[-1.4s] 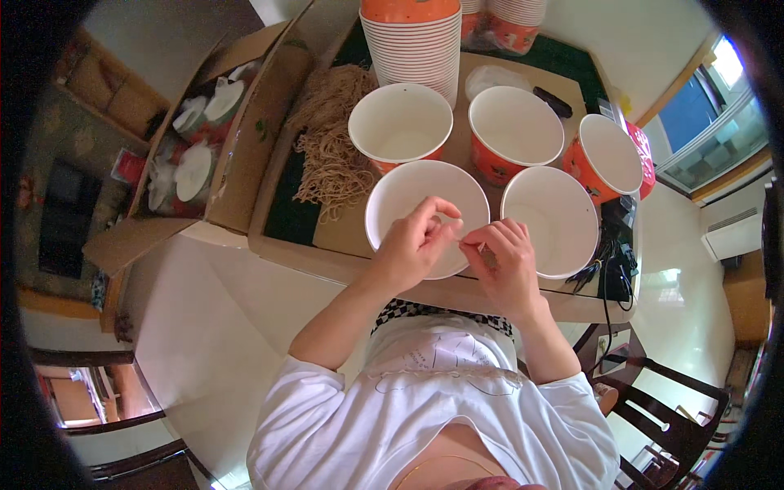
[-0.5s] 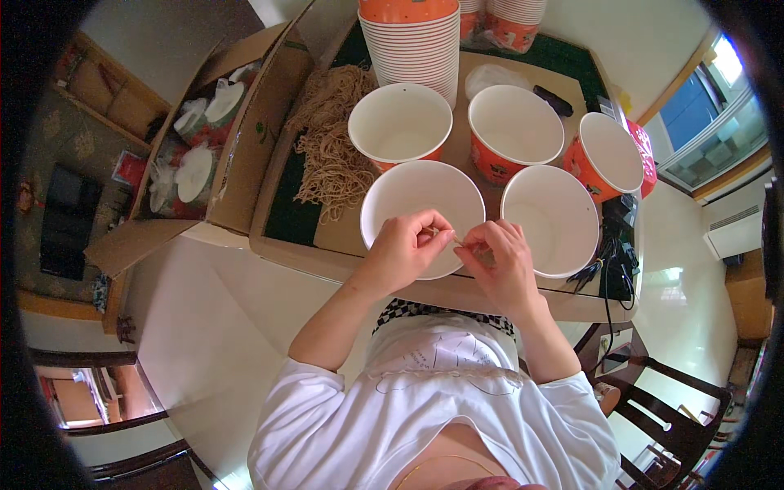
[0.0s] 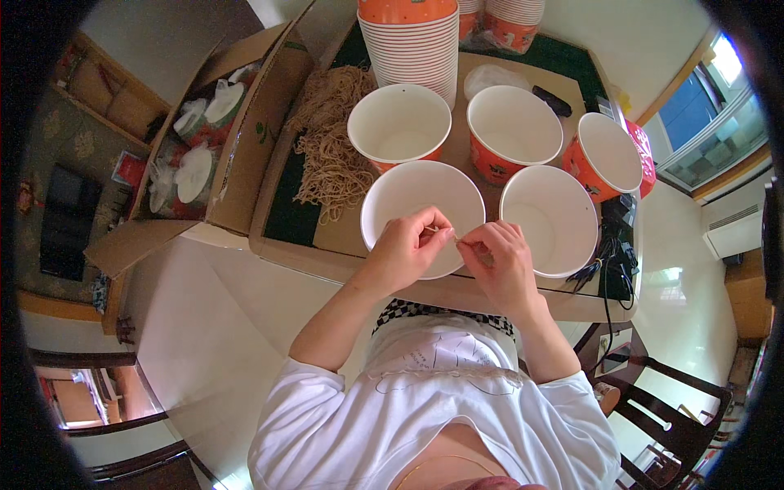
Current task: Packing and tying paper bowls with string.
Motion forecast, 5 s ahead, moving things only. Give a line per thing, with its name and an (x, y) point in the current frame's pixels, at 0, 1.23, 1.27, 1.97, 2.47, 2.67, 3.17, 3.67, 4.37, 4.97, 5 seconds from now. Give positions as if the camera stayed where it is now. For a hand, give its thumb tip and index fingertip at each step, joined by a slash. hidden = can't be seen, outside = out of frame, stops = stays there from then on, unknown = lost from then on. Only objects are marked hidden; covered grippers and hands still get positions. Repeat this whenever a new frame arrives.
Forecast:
piece of tan string: (453, 236) (462, 236) (463, 236) (464, 243) (463, 241) (464, 240) (460, 233) (458, 239) (452, 250) (394, 245) (386, 240)
left hand: (449, 232)/(444, 235) (456, 238)/(453, 237) (456, 239)/(454, 237) (460, 250)/(459, 242) (457, 244)/(454, 240) (461, 239)/(458, 238) (458, 225)/(450, 228) (452, 241)/(446, 237) (438, 248)/(431, 246) (369, 231)/(361, 234) (361, 227)/(353, 230)
right hand: (466, 249)/(469, 244) (468, 245)/(473, 240) (469, 244)/(474, 240) (472, 251)/(472, 237) (465, 251)/(472, 243) (468, 248)/(473, 244) (469, 246)/(475, 244) (475, 249)/(469, 241) (470, 258)/(470, 255) (441, 275)/(434, 270) (440, 276)/(432, 269)

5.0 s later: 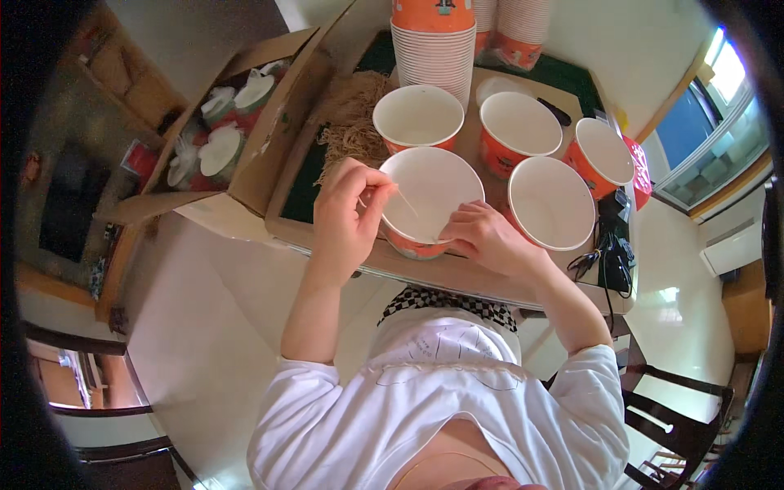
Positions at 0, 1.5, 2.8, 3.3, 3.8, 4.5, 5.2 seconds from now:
orange paper bowl with white inside: (431, 201) (425, 189) (407, 190) stops
piece of tan string: (409, 205) (441, 190) (409, 205) (409, 208) (406, 207) (409, 207) (447, 230)
left hand: (391, 185)/(384, 186) (459, 251)/(453, 237) (460, 227)/(461, 210) (466, 219)/(456, 225) (465, 230)/(466, 222) (465, 229)/(457, 226) (462, 225)/(456, 199)
right hand: (454, 247)/(447, 240) (466, 184)/(455, 184) (493, 222)/(497, 185) (489, 220)/(482, 189) (485, 228)/(480, 200) (476, 235)/(475, 230) (482, 230)/(483, 227)

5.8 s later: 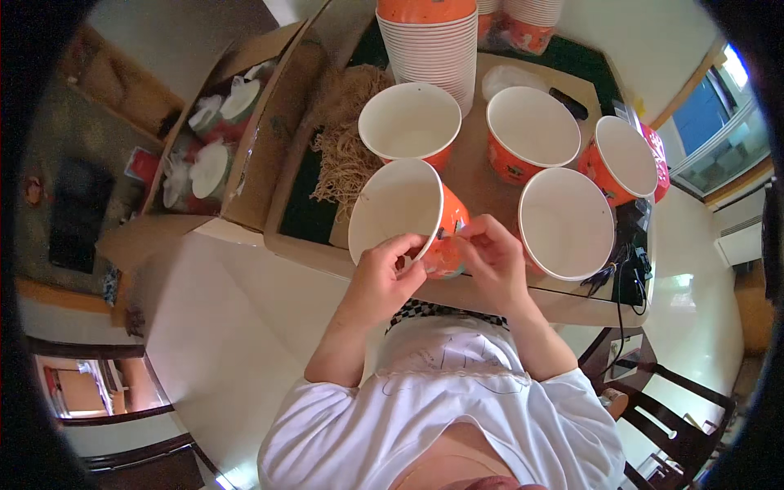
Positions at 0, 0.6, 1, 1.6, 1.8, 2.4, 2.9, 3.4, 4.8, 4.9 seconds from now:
piece of tan string: (442, 238) (427, 249) (410, 253) (417, 258) (418, 259) (430, 263) (448, 252) (460, 251) (451, 218) (446, 211)
left hand: (421, 263)/(429, 246) (418, 250)/(417, 243) (429, 251)/(430, 242) (438, 261)/(440, 248) (439, 262)/(442, 248) (450, 260)/(450, 251) (439, 245)/(441, 238) (451, 252)/(453, 242) (447, 220)/(443, 220) (446, 215)/(443, 216)
right hand: (459, 244)/(461, 240) (444, 260)/(447, 254) (445, 271)/(447, 264) (458, 261)/(464, 257) (459, 261)/(465, 256) (464, 257)/(467, 254) (461, 258)/(462, 252) (468, 252)/(465, 245) (467, 226)/(464, 209) (460, 223)/(455, 210)

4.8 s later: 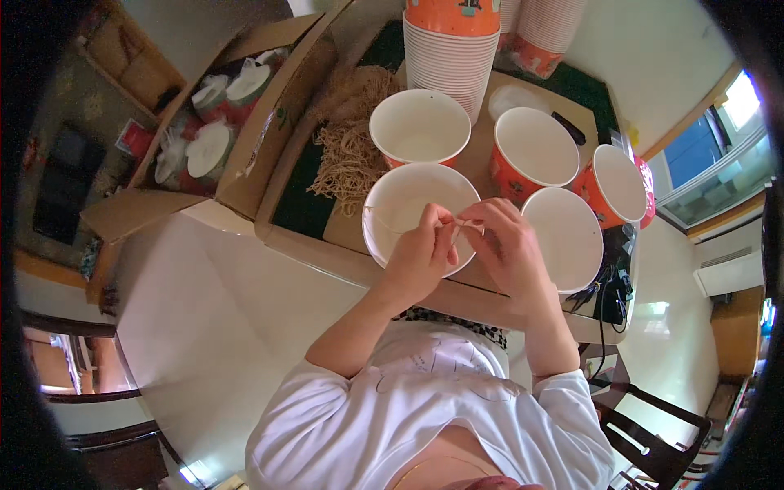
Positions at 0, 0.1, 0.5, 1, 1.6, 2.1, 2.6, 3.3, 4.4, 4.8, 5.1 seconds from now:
piece of tan string: (456, 224) (451, 218) (451, 212) (431, 217) (467, 212) (465, 236) (469, 241) (473, 228) (480, 221) stops
left hand: (451, 227)/(446, 226) (450, 222)/(446, 222) (432, 207)/(433, 207) (412, 201)/(399, 192) (483, 241)/(474, 201) (460, 242)/(453, 238) (467, 247)/(462, 240) (463, 243)/(472, 238) (475, 235)/(468, 232) (468, 217)/(471, 226) (471, 219)/(474, 221)
right hand: (472, 234)/(471, 217) (464, 230)/(461, 218) (477, 210)/(473, 201) (466, 225)/(464, 220) (472, 216)/(468, 212) (478, 219)/(472, 214) (481, 235)/(476, 220) (483, 216)/(488, 216) (487, 220)/(491, 221) (480, 224)/(484, 222) (488, 231)/(483, 220)

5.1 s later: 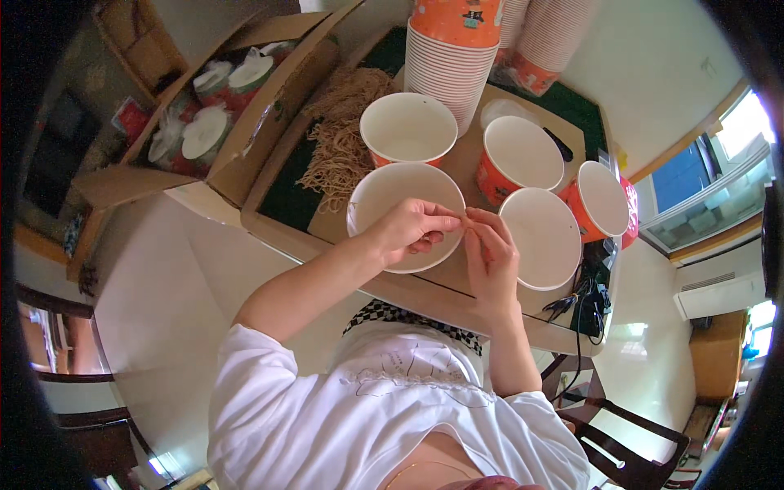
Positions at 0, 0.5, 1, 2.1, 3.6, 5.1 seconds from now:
orange paper bowl with white inside: (407, 218) (396, 222) (389, 223) (392, 226) (396, 224) (404, 215)
piece of tan string: (464, 219) (449, 232) (437, 237) (432, 238) (425, 240) (434, 244)
left hand: (454, 220)/(457, 223) (445, 240)/(444, 238) (435, 237)/(439, 232) (422, 230)/(423, 230) (414, 237)/(411, 235) (428, 249)/(424, 241)
right hand: (471, 232)/(466, 222) (465, 245)/(456, 232) (447, 245)/(447, 239) (436, 251)/(442, 240) (439, 253)/(444, 248) (451, 248)/(451, 246)

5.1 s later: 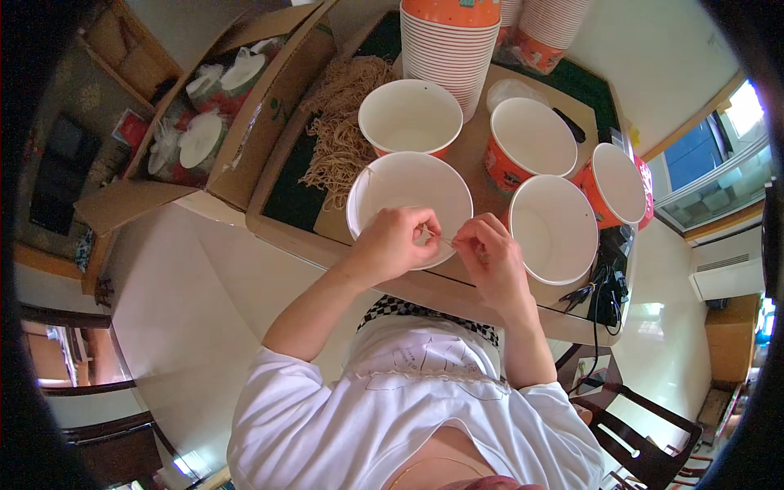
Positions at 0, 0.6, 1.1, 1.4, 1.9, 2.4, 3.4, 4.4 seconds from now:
orange paper bowl with white inside: (410, 211) (410, 213) (413, 214) (414, 216) (414, 216) (398, 234) (389, 233) (395, 236)
piece of tan string: (443, 240) (440, 241) (445, 237) (439, 237) (445, 245) (451, 248) (440, 227) (399, 193)
left hand: (437, 245)/(433, 237) (433, 248)/(428, 241) (442, 244)/(441, 234) (442, 243)/(441, 236) (439, 249)/(436, 246) (434, 250)/(434, 254) (349, 176)/(357, 159) (354, 211)/(366, 207)
right hand: (461, 244)/(461, 241) (451, 249)/(454, 243) (454, 245)/(456, 240) (456, 247)/(457, 243) (456, 251)/(456, 244) (455, 249)/(462, 239) (450, 225)/(452, 221) (453, 201)/(448, 209)

